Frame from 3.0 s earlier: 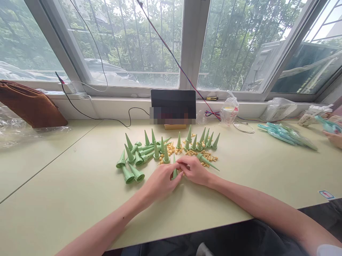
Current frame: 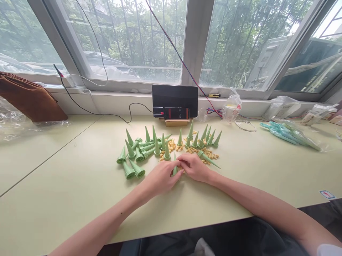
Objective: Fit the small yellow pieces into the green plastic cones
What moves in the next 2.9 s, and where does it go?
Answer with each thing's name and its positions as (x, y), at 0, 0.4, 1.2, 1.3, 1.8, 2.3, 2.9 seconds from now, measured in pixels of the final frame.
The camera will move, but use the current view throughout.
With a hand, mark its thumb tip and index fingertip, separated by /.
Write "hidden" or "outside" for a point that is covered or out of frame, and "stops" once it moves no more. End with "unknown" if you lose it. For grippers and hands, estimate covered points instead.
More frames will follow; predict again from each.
green plastic cone: (175, 167) (175, 167) (173, 163) (173, 163) (173, 162) (171, 160) (169, 155)
left hand: (182, 170)/(180, 174) (182, 170)/(181, 174) (179, 166)/(180, 166) (179, 165)/(179, 165) (179, 164)/(178, 164) (178, 162)/(177, 158) (176, 160)/(170, 141)
right hand: (181, 163)/(180, 169) (182, 162)/(180, 169) (180, 159)/(176, 160) stops

